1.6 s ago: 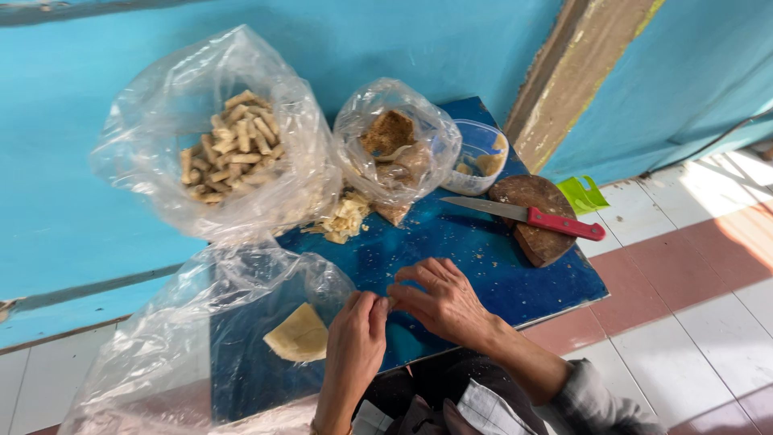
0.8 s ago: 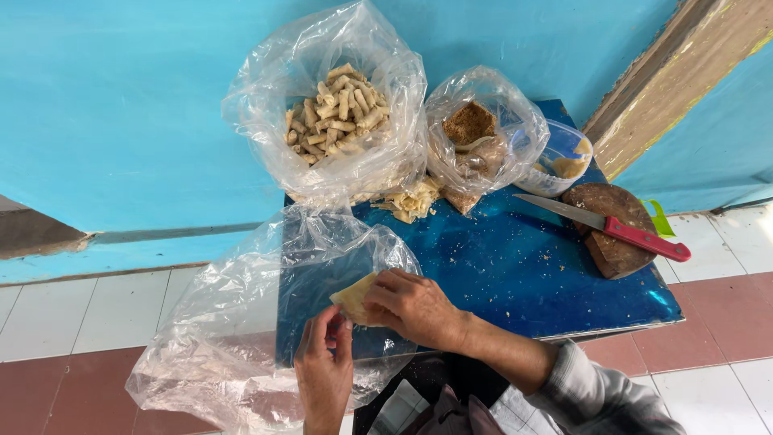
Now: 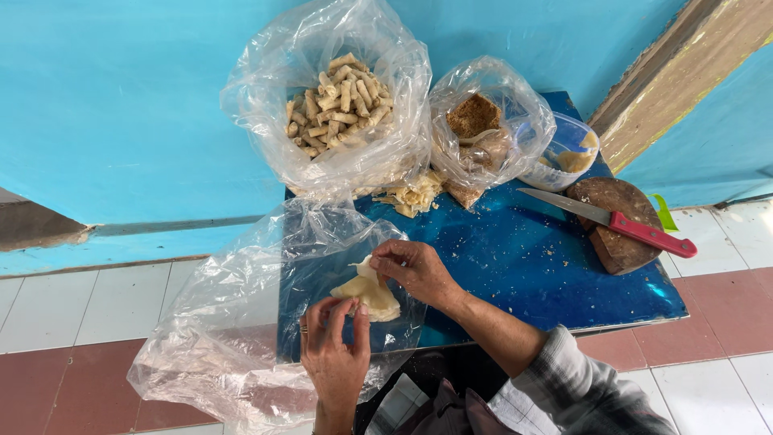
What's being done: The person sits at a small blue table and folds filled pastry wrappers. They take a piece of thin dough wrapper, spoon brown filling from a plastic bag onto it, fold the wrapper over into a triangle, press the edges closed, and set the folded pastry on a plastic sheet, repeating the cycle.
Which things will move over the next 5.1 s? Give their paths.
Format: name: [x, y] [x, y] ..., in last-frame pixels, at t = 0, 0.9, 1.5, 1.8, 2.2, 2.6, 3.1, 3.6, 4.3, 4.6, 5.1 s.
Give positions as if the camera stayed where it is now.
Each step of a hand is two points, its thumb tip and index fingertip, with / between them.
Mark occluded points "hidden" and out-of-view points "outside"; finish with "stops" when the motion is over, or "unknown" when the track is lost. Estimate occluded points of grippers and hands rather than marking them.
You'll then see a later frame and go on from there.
torn thin dough wrapper: [367, 271] [417, 265] [412, 267] [404, 199] hidden hidden hidden hidden hidden hidden hidden
thin dough wrapper: hidden hidden hidden hidden [370, 292] [370, 292] [375, 287] [352, 271] [479, 267] [473, 288] [480, 292]
left hand: [363, 309]/[353, 302] [406, 281]/[390, 252] [423, 270]/[409, 262] [381, 286]/[369, 265] [343, 311]/[337, 297] [361, 309]/[349, 289] [380, 298]/[372, 282] [344, 263]/[345, 256] [455, 273]/[460, 261] [453, 318]/[460, 306] [451, 330]/[458, 314]
right hand: [373, 264]/[372, 264] [420, 257]/[414, 241] [420, 276]/[415, 252] [423, 200]/[415, 197] [432, 179]/[423, 170] [403, 188]/[403, 167] [419, 174]/[411, 159] [383, 268]/[371, 234] [484, 263]/[480, 258] [488, 306]/[486, 299] [542, 211]/[543, 178]

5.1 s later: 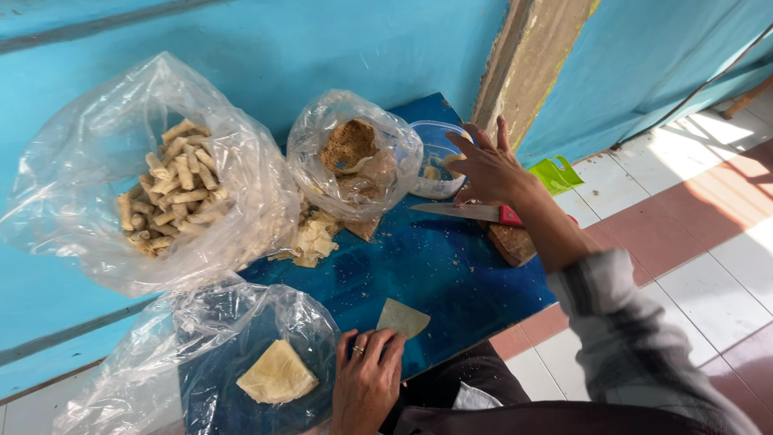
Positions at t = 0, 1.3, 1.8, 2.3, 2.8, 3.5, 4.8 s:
small translucent plastic spoon: [355, 167] [355, 167] [355, 167] [355, 167] [355, 144] [362, 153] [410, 309]
left hand: [399, 353]/[400, 336] [410, 353]/[405, 332] [412, 352]/[405, 334] [414, 350]/[408, 333] [417, 353]/[413, 336] [414, 353]/[411, 336] [386, 329]/[385, 312]
right hand: [455, 207]/[448, 175] [427, 306]/[397, 304] [422, 313]/[394, 302] [445, 295]/[414, 297] [372, 158]/[368, 156] [379, 159]/[372, 154] [435, 308]/[426, 305]

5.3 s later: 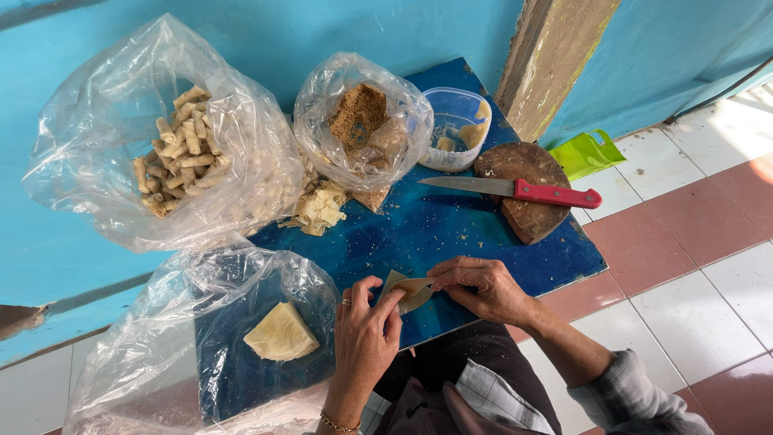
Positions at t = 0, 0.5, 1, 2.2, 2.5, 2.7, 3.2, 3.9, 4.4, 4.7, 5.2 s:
small translucent plastic spoon: [415, 285] [417, 285] [417, 285] [358, 140] stops
left hand: [397, 309]/[400, 292] [393, 318]/[397, 297] [404, 318]/[409, 296] [391, 314]/[379, 314] [389, 311]/[381, 314] [397, 310]/[390, 306] [409, 322]/[403, 299] [403, 295]/[396, 295] [405, 302]/[402, 294] [403, 289]/[398, 291] [403, 296]/[402, 288]
right hand: [446, 291]/[435, 287] [454, 296]/[439, 291] [455, 298]/[440, 293] [436, 300]/[446, 286] [433, 301]/[439, 291] [426, 309]/[429, 295] [420, 325]/[413, 296] [410, 295]/[411, 287] [409, 292]/[410, 285] [413, 293]/[411, 283] [411, 284]/[415, 278]

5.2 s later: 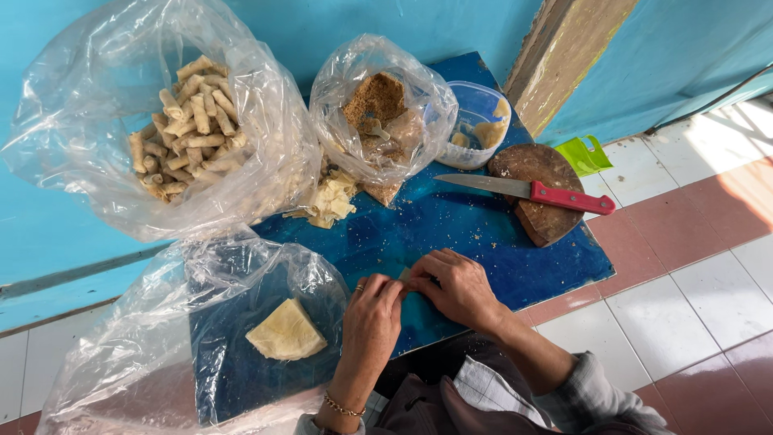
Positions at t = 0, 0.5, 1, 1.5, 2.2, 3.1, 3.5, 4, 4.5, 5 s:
thin dough wrapper: hidden hidden hidden hidden [310, 312] [295, 312] [306, 295] [392, 256] [408, 308] [411, 307]
left hand: [403, 294]/[402, 286] [405, 290]/[403, 280] [403, 282]/[401, 272] [388, 288]/[386, 289] [273, 347]/[275, 341] [296, 340]/[293, 332] [317, 338]/[307, 321] [298, 340]/[290, 327] [396, 332]/[393, 314] [400, 336]/[396, 318]
right hand: [412, 282]/[415, 276] [413, 285]/[410, 277] [421, 276]/[413, 264] [403, 298]/[397, 282] [301, 239]/[286, 230] [312, 324]/[314, 313] [314, 285]/[316, 283] [409, 267]/[400, 263] [430, 330]/[427, 310] [463, 183]/[474, 147]

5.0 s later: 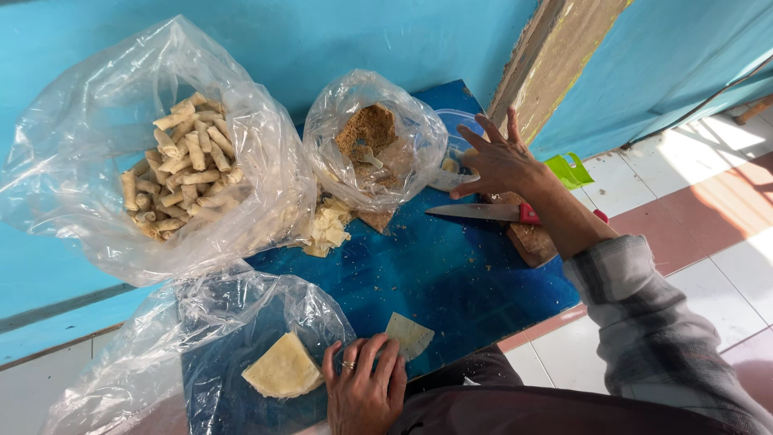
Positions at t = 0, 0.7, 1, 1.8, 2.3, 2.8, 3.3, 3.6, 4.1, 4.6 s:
small translucent plastic spoon: [366, 157] [366, 157] [366, 157] [366, 157] [366, 157] [371, 139] [371, 148] [387, 148] [408, 234] [419, 321]
left hand: [398, 362]/[394, 344] [403, 359]/[395, 344] [405, 357]/[398, 341] [408, 358]/[401, 342] [409, 358]/[402, 341] [412, 357]/[406, 341] [413, 361]/[406, 344] [406, 360]/[401, 343] [376, 350]/[374, 332] [404, 355]/[396, 326]
right hand: [454, 204]/[462, 169] [470, 193]/[463, 179] [462, 261]/[433, 255] [431, 319]/[401, 314] [442, 311]/[412, 308] [382, 157]/[394, 151] [394, 144]/[392, 151] [410, 150]/[407, 146] [448, 226]/[437, 223] [446, 311]/[435, 303]

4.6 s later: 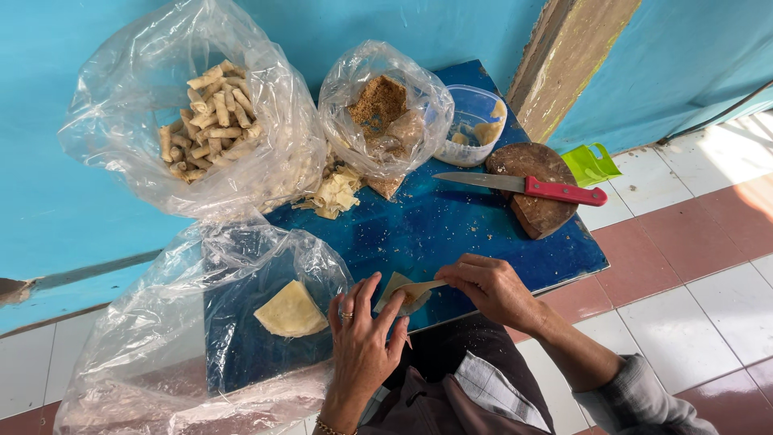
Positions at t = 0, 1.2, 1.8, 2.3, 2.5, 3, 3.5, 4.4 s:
small translucent plastic spoon: [420, 286] [387, 122] stops
left hand: [407, 321]/[401, 294] [417, 313]/[403, 303] [407, 318]/[399, 303] [387, 317]/[379, 316] [389, 318]/[382, 317] [384, 316]/[380, 293] [397, 310]/[393, 289] [397, 304]/[395, 300]
right hand: [450, 283]/[439, 274] [397, 120]/[396, 104] [441, 296]/[440, 282] [427, 302]/[431, 297] [424, 306]/[427, 295] [424, 309]/[418, 288] [410, 328]/[409, 295] [406, 298]/[403, 291]

